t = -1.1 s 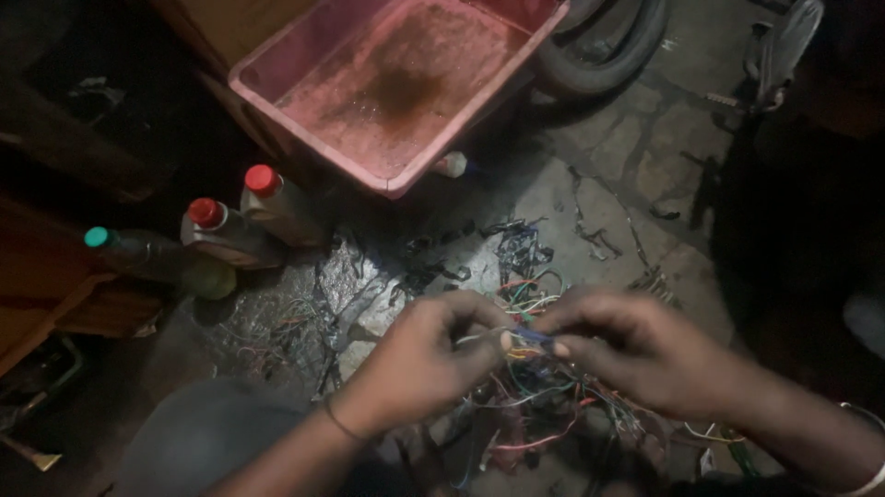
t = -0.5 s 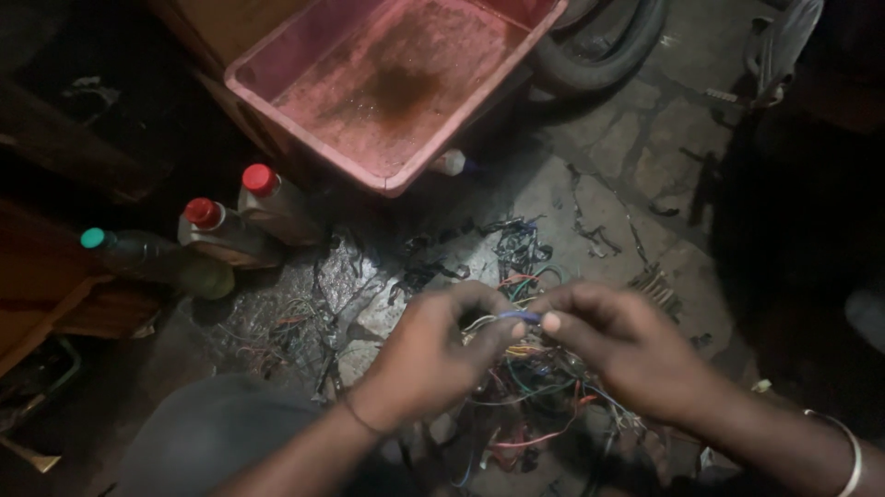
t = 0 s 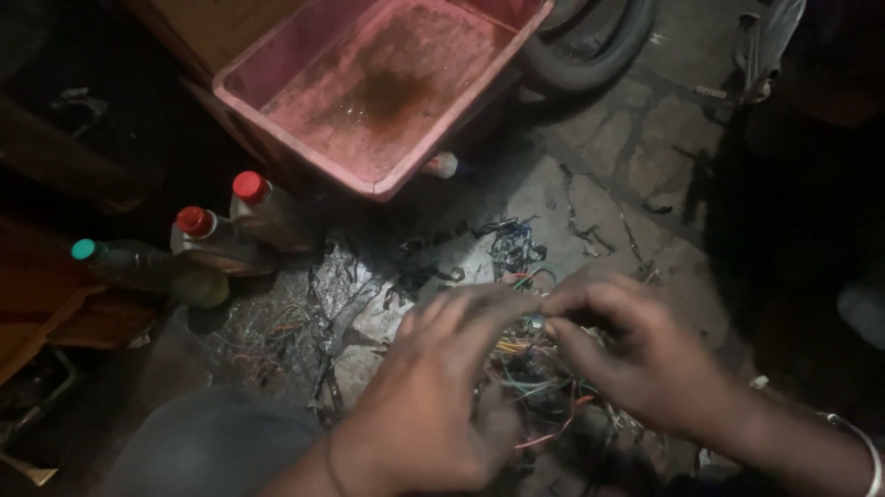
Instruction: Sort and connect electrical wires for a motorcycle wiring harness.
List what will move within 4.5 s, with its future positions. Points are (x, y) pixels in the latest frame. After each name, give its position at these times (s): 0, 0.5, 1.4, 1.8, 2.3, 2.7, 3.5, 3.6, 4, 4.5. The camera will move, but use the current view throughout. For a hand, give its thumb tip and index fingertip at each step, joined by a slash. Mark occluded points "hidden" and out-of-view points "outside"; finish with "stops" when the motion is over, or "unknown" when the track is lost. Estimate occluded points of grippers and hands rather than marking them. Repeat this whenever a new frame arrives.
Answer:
multicolored wiring harness: (534, 376) (521, 372) (521, 378) (526, 381) (524, 383) (523, 389) (523, 376) (524, 378) (517, 367) (529, 369)
piece of blue electrical tape: (536, 322) (524, 334) (531, 342) (534, 345) (534, 356) (533, 366) (524, 402) (522, 410) (517, 387) (526, 318)
left hand: (496, 406)/(528, 291) (509, 344)/(513, 331) (516, 347)/(521, 333) (516, 346)/(515, 336) (510, 343)/(512, 337) (517, 366)/(528, 356) (499, 407)/(495, 383) (504, 425)/(500, 396) (496, 390)/(490, 397) (507, 358)/(509, 329)
right hand: (555, 340)/(547, 317) (546, 355)/(540, 329) (544, 368)/(546, 352) (557, 367)/(538, 345) (542, 369)/(530, 349) (542, 381)/(530, 376) (545, 403)/(539, 404) (537, 403)/(533, 402) (525, 406)/(508, 367) (552, 313)/(554, 341)

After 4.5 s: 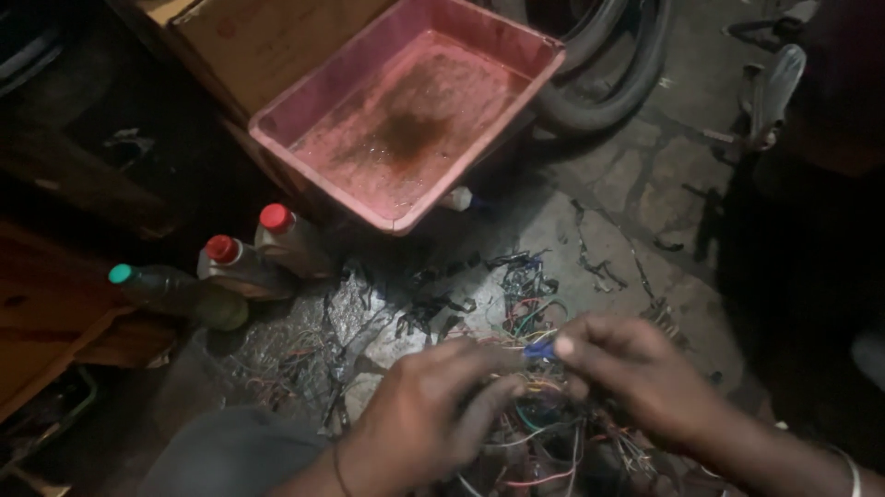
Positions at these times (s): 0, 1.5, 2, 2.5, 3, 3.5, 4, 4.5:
multicolored wiring harness: (542, 403) (547, 416) (541, 418) (549, 419) (536, 404) (534, 401) (524, 411) (552, 402)
piece of blue electrical tape: (539, 352) (530, 422) (528, 373) (514, 388) (454, 375) (472, 362) (493, 394) (605, 238)
left hand: (521, 392)/(523, 363) (517, 406)/(522, 413) (505, 397)/(518, 362) (500, 366)/(498, 396) (443, 396)/(423, 393) (478, 401)/(482, 401) (510, 432)/(484, 429) (506, 455)/(470, 466)
right hand: (565, 348)/(567, 376) (556, 421)/(526, 385) (536, 367)/(533, 386) (553, 373)/(527, 325) (603, 350)/(593, 345) (585, 346)/(562, 307) (519, 400)/(503, 397) (629, 231)/(652, 198)

